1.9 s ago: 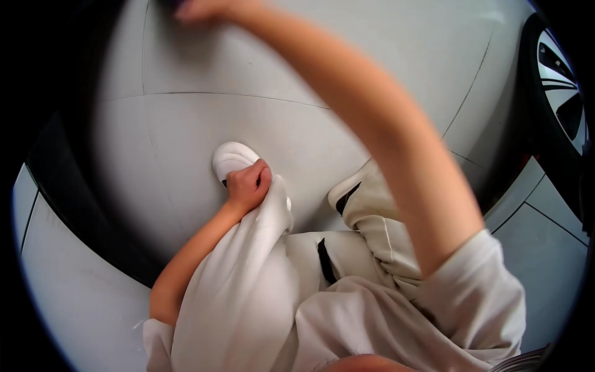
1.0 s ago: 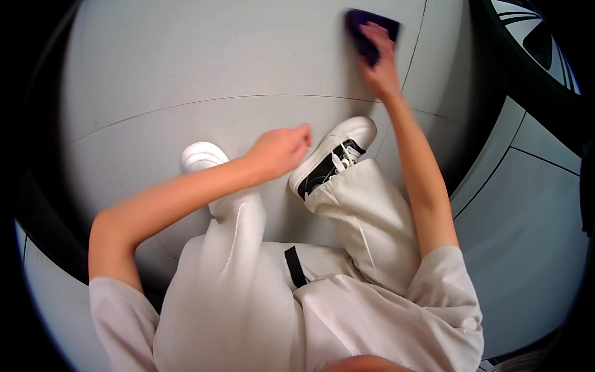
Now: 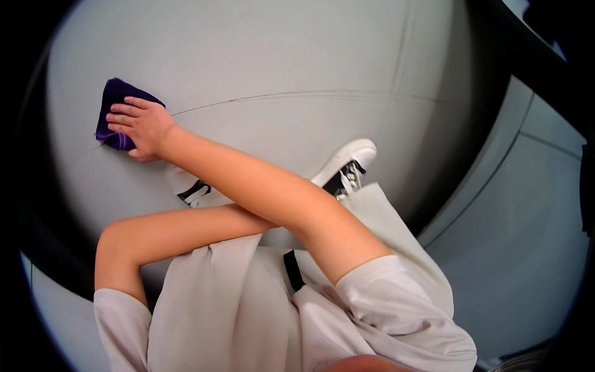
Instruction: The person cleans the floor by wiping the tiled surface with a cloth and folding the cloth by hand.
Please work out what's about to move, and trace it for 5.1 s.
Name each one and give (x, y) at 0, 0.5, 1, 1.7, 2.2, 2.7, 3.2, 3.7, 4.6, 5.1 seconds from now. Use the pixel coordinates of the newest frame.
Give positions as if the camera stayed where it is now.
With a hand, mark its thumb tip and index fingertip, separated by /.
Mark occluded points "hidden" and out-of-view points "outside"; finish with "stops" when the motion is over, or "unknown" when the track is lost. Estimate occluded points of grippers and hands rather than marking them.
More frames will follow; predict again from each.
purple cloth: (123, 112) (406, 93) (406, 93) (405, 91) (405, 94) (406, 95) (407, 93) (407, 92) hidden hidden
left hand: (299, 207)/(306, 200) (261, 210)/(264, 204) (275, 172)/(287, 163) outside outside outside outside outside unknown
right hand: (131, 148)/(114, 117) (384, 98)/(406, 85) (385, 88)/(410, 86) (380, 84)/(410, 86) (381, 86)/(410, 87) (382, 87)/(409, 87) (390, 84)/(414, 86) (387, 83)/(411, 86) unknown

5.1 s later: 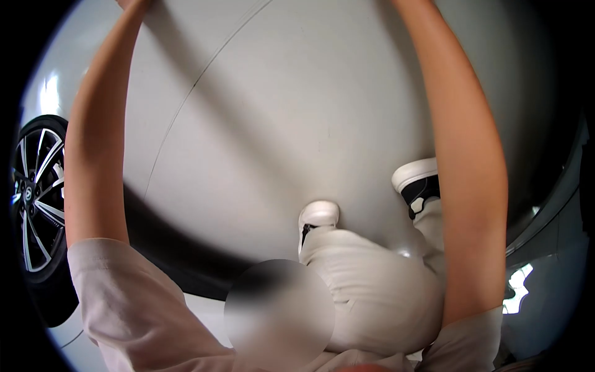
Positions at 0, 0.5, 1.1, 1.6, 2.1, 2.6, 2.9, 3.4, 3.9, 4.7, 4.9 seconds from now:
purple cloth: hidden outside outside (190, 198) outside hidden (211, 3) (187, 193) hidden (189, 209) (197, 197)

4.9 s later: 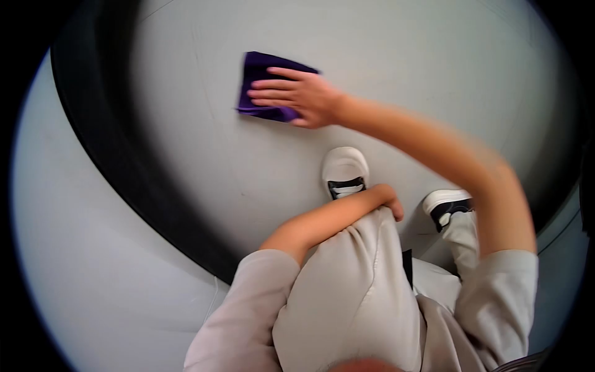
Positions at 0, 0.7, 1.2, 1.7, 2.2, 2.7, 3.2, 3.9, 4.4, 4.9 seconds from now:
purple cloth: (271, 86) (513, 146) (513, 146) (508, 146) (506, 136) (513, 128) (511, 116) (507, 182) (538, 158) (465, 141)
left hand: (394, 223)/(386, 226) (405, 224)/(394, 223) (408, 221)/(396, 217) (410, 224)/(398, 217) (405, 225)/(396, 216) (405, 222)/(399, 217) (476, 186)/(466, 190) (417, 206)/(401, 212) (372, 182)/(369, 182) (378, 186)/(376, 184)
right hand: (295, 120)/(258, 101) (518, 179)/(507, 148) (516, 179)/(505, 148) (499, 169)/(500, 142) (508, 154)/(506, 133) (523, 112)/(518, 119) (531, 112)/(525, 120) (498, 188)/(502, 181) (550, 155)/(545, 156) (410, 3)/outside

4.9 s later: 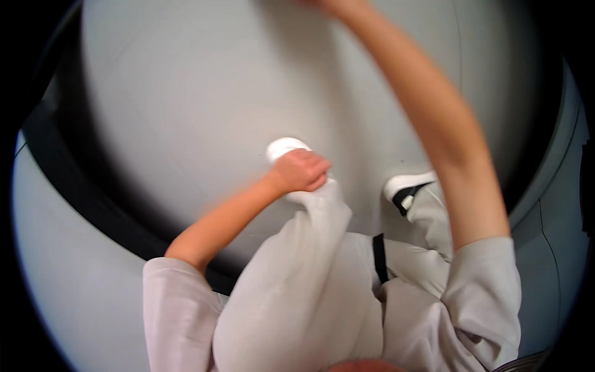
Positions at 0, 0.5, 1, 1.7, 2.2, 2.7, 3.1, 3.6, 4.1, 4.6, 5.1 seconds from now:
purple cloth: (408, 90) (232, 141) (230, 143) outside (511, 85) (502, 75) outside outside outside outside outside
left hand: (322, 171)/(318, 169) (329, 175)/(328, 171) (335, 177)/(336, 168) (340, 165)/(338, 164) (350, 164)/(349, 162) (352, 165)/(351, 163) (349, 163)/(349, 158) (334, 164)/(334, 159) (325, 151)/(325, 153) (313, 203)/(318, 201) (305, 195)/(304, 197)
right hand: outside (244, 172)/(220, 148) (241, 173)/(223, 150) outside (501, 76)/(513, 77) (491, 53)/(504, 57) outside outside (393, 3)/outside outside outside

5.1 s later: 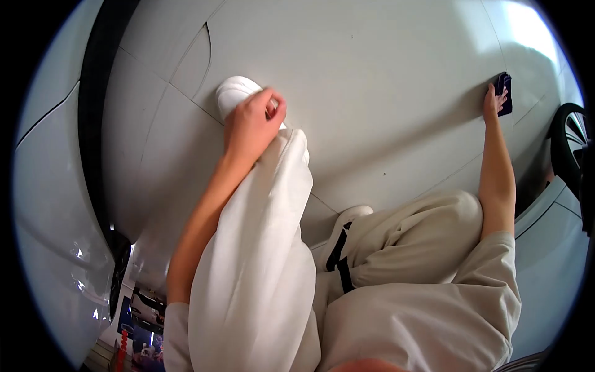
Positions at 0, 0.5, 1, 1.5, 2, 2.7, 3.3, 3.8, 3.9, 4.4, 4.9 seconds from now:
left hand: (283, 104)/(276, 103) (348, 49)/(344, 51) (354, 31)/(345, 28) (352, 38)/(338, 34) (228, 113)/(234, 116) (234, 189)/(237, 197) (266, 105)/(266, 120) (318, 138)/(317, 127) (306, 168)/(307, 153) (200, 88)/(226, 95) (263, 97)/(256, 122)

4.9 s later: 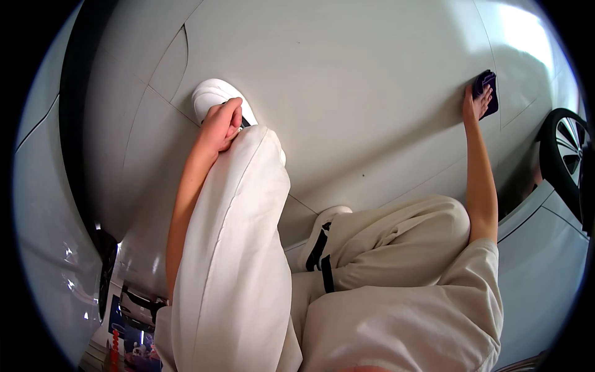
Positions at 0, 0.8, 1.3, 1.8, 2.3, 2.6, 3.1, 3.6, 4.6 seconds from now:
purple cloth: (484, 94) (490, 80) outside (231, 7) (418, 172) (426, 154) (441, 114) (321, 37) (303, 29)
left hand: (240, 100)/(232, 124) (236, 103)/(230, 126) (236, 103)/(233, 124) (232, 103)/(228, 125) (224, 106)/(222, 129) (224, 104)/(222, 128) (210, 109)/(210, 133) (204, 112)/(207, 135) (215, 155)/(219, 169)
right hand: (468, 83)/(490, 83) (477, 66)/(491, 69) outside (236, 37)/(217, 8) (403, 187)/(405, 170) (394, 171)/(415, 158) (411, 104)/(441, 92) (304, 73)/(302, 33) (304, 55)/(289, 22)

